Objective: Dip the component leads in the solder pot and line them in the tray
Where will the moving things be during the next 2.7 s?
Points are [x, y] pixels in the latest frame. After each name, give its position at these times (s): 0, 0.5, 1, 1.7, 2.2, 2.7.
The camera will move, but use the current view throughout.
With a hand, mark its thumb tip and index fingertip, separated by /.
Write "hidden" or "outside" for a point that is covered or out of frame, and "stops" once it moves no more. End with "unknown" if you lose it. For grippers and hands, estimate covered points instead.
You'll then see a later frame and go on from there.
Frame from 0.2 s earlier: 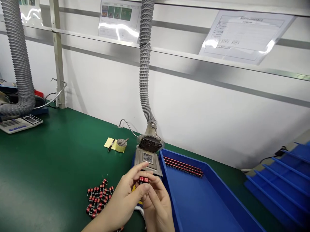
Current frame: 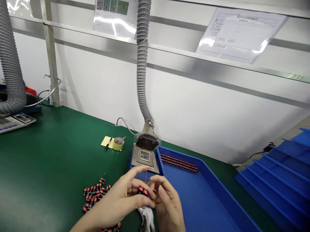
red and black coil component with wire leads: [143, 191] [142, 195] [143, 195] [131, 189] stops
left hand: [151, 198]/[150, 168] [148, 207]/[148, 170] [150, 206]/[151, 174] [147, 186]/[144, 196] [146, 185]/[143, 196] [145, 181]/[143, 193]
right hand: [157, 185]/[150, 183] [159, 186]/[152, 186] [149, 184]/[146, 193] [147, 188]/[146, 193] [147, 187]/[147, 195] [148, 188]/[146, 182]

